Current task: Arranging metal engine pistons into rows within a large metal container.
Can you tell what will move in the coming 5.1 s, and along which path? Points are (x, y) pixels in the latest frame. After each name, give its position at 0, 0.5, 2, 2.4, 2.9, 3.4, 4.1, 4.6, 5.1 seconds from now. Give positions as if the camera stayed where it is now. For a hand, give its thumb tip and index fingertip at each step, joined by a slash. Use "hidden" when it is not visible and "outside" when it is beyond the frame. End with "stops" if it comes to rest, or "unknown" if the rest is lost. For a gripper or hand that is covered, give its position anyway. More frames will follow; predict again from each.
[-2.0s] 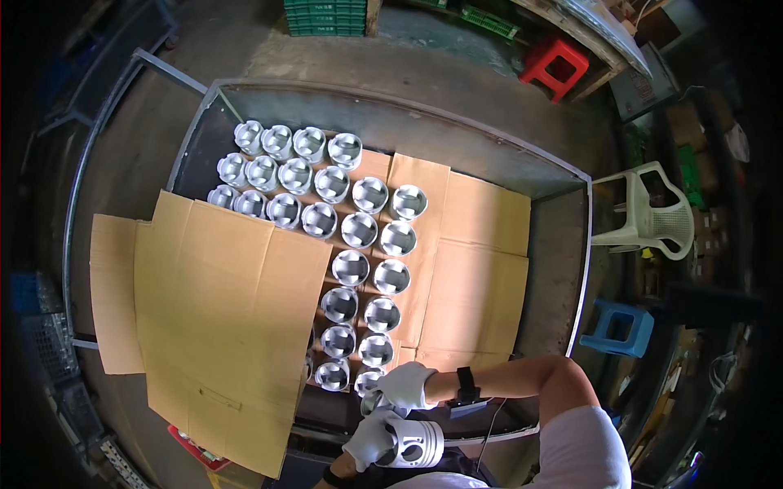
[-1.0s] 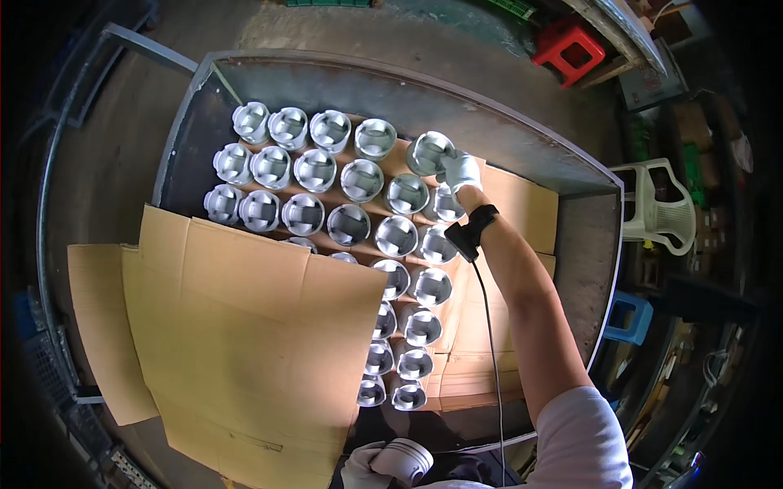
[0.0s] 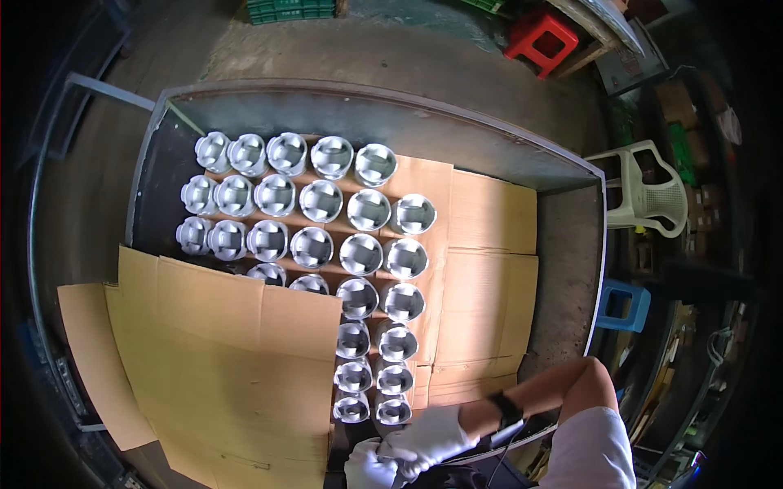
silver metal piston: (405, 462) (454, 309) (419, 172) (419, 172) (419, 172) (419, 172) hidden hidden hidden
left hand: (387, 455)/(379, 444) (403, 451)/(395, 435) (384, 472)/(381, 461) (378, 478)/(372, 467) outside outside outside outside outside
right hand: (408, 462)/(404, 441) (462, 305)/(460, 296) (447, 185)/(445, 194) (477, 360)/(467, 347) (470, 465)/(463, 443) outside outside outside outside

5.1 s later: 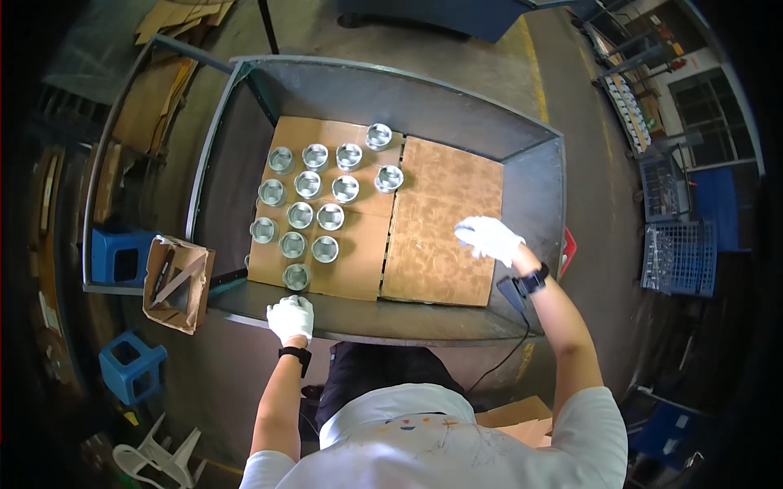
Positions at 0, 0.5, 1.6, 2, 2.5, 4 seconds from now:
silver metal piston: (389, 178) (388, 179) (355, 280) (330, 287) (338, 294) (430, 378)
silver metal piston: (324, 248) (324, 248) (324, 248) (327, 250) (334, 262) (417, 317)
left hand: (299, 300)/(297, 306) (298, 310)/(298, 311) (302, 311)/(301, 310) (307, 313)/(307, 310) (311, 310)/(311, 308) (293, 262)/(291, 259)
right hand: (459, 233)/(458, 234) (398, 181)/(404, 179) (354, 258)/(353, 261) (330, 270)/(330, 272) (356, 268)/(353, 268) (435, 350)/(415, 351)

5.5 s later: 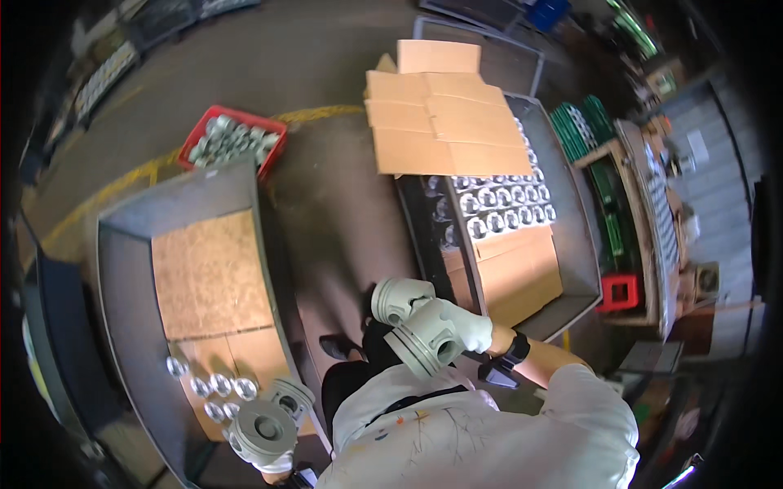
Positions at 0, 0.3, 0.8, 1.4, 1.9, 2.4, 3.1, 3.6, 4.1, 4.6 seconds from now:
silver metal piston: (426, 340) (486, 316) (532, 321) (512, 304) (483, 287) (457, 282) (442, 278) (450, 275) (447, 277) (453, 275)
silver metal piston: (401, 301) (479, 279) (535, 303) (517, 300) (502, 289) (470, 274) (457, 275) (462, 272) stops
silver metal piston: (263, 432) (302, 353) (387, 219) (399, 163) (413, 157) (424, 171) (428, 170) (428, 170) (430, 170) (434, 175)
silver metal piston: (289, 400) (330, 335) (414, 238) (424, 194) (432, 190) (432, 200) (433, 200) (436, 199) (440, 198) (446, 199)
left hand: (282, 416)/(257, 402) (337, 335)/(326, 310) (414, 235)/(422, 210) (414, 181)/(421, 167) (423, 174)/(421, 162) (428, 184)/(418, 174) (427, 184)/(415, 177) (428, 184)/(415, 178) stops
right hand: (420, 331)/(402, 320) (496, 300)/(483, 295) (535, 314)/(534, 305) (525, 294)/(521, 288) (499, 288)/(497, 287) (472, 272)/(468, 275) (465, 265)/(452, 271) (469, 266)/(461, 269) stops

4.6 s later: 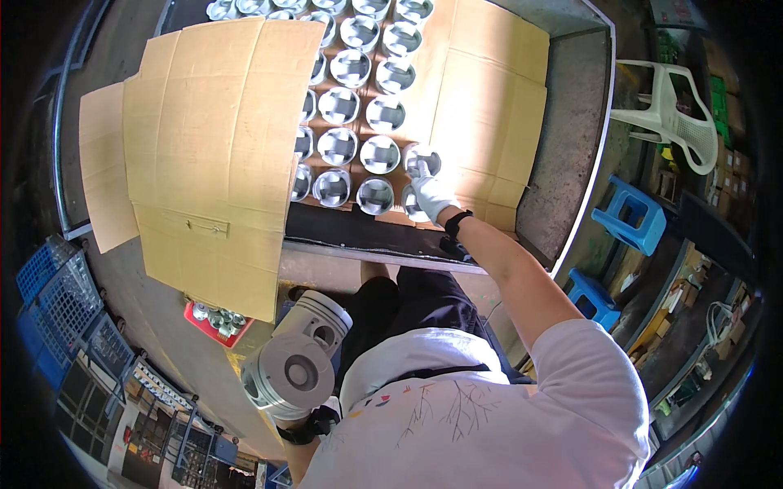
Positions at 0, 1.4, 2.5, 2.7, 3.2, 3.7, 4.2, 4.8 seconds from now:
silver metal piston: (291, 373) (411, 301) (360, 270) (358, 270) (387, 237) (453, 151) (440, 84) (435, 88)
silver metal piston: (317, 323) (387, 250) (426, 125) stops
left hand: (303, 373)/(294, 360) (403, 301)/(400, 265) (362, 281)/(365, 252) (344, 277)/(359, 254) (370, 233)/(357, 225) (375, 203)/(360, 192) (345, 221)/(340, 213) (345, 224)/(342, 218)
right hand: (411, 180)/(417, 183) (419, 221)/(409, 214) (438, 129)/(436, 129) (437, 131)/(436, 130) (416, 218)/(412, 205) (466, 150)/(464, 147) (448, 91)/(446, 94) (451, 100)/(450, 111)

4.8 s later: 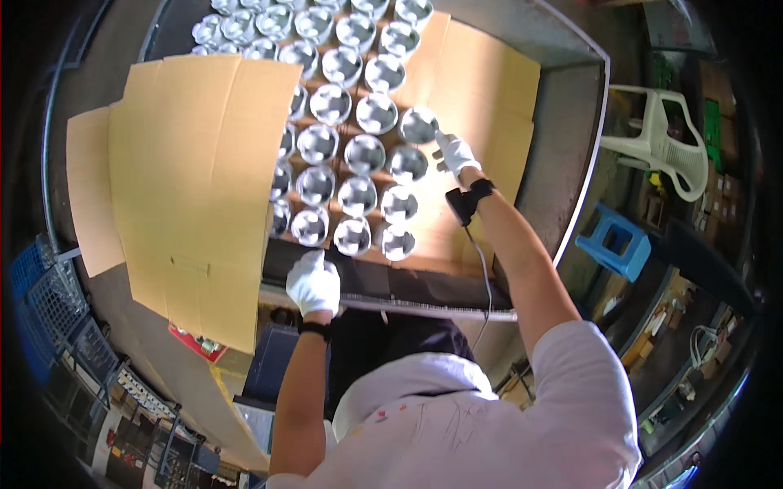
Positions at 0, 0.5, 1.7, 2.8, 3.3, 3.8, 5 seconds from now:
left hand: (323, 262)/(320, 257) (325, 261)/(322, 258) (326, 261)/(324, 257) (325, 262)/(324, 257) (326, 262)/(324, 257) (325, 262)/(324, 257) (321, 385)/(304, 383)
right hand: (436, 136)/(435, 147) (393, 254)/(419, 239) (393, 248)/(407, 249) (392, 256)/(417, 229) (383, 254)/(400, 245) (394, 258)/(404, 245) (388, 228)/(397, 208)

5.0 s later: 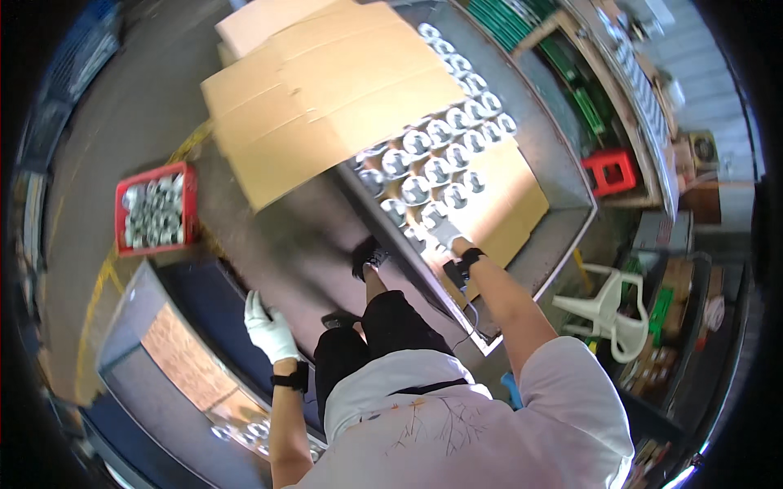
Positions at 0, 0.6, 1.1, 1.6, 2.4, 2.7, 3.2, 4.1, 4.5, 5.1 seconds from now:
silver metal piston: hidden (328, 447) (328, 447) (325, 448) (337, 426) (337, 423) (319, 419) (324, 399) (321, 431) (315, 486)
silver metal piston: hidden (298, 436) (298, 436) (298, 436) (298, 436) (298, 436) (298, 437) (309, 424) (308, 451) (298, 487)
silver metal piston: hidden (278, 428) (278, 428) (278, 428) (282, 417) (280, 419) (275, 428) (273, 406) (259, 432) (314, 409)
silver metal piston: hidden (258, 431) (258, 431) (258, 431) (258, 431) (258, 431) (258, 432) (254, 408) (259, 438) (287, 412)
left hand: (270, 312)/(257, 295) (288, 412)/(294, 408) (330, 429)/(337, 425) (325, 451)/(331, 449) (336, 431)/(335, 431) (339, 429)/(336, 430) (312, 427)/(308, 424) (316, 412)/(319, 407) (315, 440)/(311, 435) (324, 480)/(306, 483)
right hand: (420, 230)/(428, 226) (201, 309)/(196, 294) (220, 421)/(219, 413) (260, 424)/(257, 415) (278, 412)/(277, 410) (274, 414)/(274, 411) (265, 422)/(268, 420) (264, 405)/(266, 405) (263, 426)/(265, 428) (308, 393)/(301, 392)

